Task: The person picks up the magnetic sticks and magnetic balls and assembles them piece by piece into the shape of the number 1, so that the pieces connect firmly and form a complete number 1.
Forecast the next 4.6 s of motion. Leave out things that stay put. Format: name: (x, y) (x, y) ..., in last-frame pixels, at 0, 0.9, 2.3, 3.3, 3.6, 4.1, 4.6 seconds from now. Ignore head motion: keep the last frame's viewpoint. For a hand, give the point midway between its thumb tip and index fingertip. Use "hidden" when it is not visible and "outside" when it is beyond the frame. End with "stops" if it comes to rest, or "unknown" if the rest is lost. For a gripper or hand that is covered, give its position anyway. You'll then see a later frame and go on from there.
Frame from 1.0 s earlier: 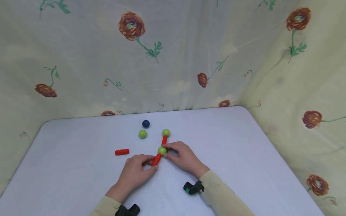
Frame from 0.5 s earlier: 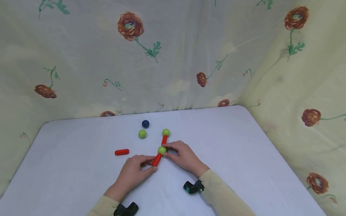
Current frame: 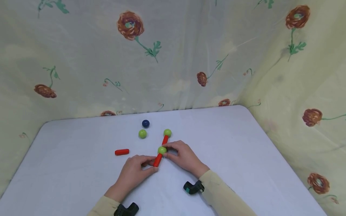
left hand: (162, 160) (162, 160) (162, 159) (144, 142) (142, 136) (147, 133) (148, 133)

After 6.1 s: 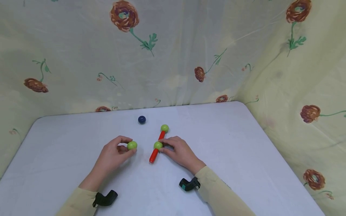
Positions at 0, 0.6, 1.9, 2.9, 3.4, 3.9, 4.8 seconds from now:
green magnetic ball: (132, 146) (131, 154) (141, 163) (144, 165) (146, 166) stops
left hand: (140, 144) (141, 149) (147, 159) (150, 162) (151, 163) stops

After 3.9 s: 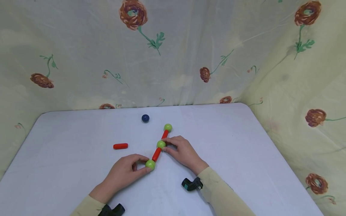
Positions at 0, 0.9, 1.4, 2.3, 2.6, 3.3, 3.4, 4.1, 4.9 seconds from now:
green magnetic ball: (150, 164) (151, 165) (151, 164) (152, 162) (151, 161) (152, 159) (155, 157) stops
red magnetic stick: (156, 154) (156, 154) (157, 153) (157, 152) (156, 151) (157, 148) (159, 146) stops
green magnetic ball: (161, 145) (161, 145) (161, 144) (162, 142) (161, 141) (162, 139) (162, 139) stops
left hand: (155, 162) (156, 162) (156, 161) (156, 160) (155, 159) (155, 157) (152, 155) (129, 142) (127, 144)
right hand: (167, 143) (167, 143) (167, 143) (167, 141) (166, 140) (167, 138) (167, 138) (168, 137) (169, 136)

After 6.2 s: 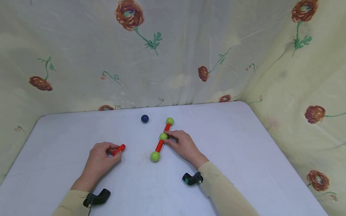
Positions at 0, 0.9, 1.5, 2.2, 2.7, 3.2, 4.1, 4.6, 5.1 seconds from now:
red magnetic stick: (119, 150) (130, 157) (137, 161) (144, 166) (147, 164) stops
left hand: (126, 148) (137, 155) (144, 159) (150, 163) (153, 162) stops
right hand: (169, 135) (168, 135) (168, 135) (168, 135) (168, 135) (170, 135) (161, 154) stops

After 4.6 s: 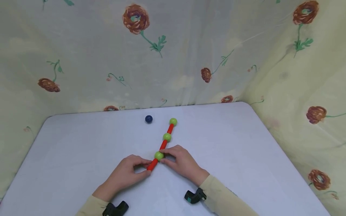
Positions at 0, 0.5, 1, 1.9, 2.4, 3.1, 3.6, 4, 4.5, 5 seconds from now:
left hand: (157, 163) (157, 164) (157, 164) (157, 164) (158, 164) (156, 160) (145, 132) (148, 122) (153, 118) (155, 118)

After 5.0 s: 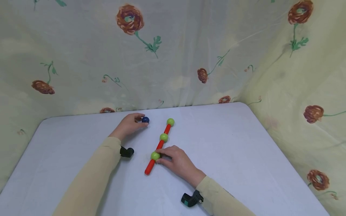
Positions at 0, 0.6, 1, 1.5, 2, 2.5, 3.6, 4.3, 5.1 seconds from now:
dark blue magnetic ball: (145, 121) (145, 121) (144, 120) (138, 121) (131, 126) (128, 134) (128, 157) (132, 169) (138, 178)
left hand: (152, 119) (152, 120) (150, 120) (144, 121) (140, 125) (137, 131) (138, 153) (141, 165) (146, 174)

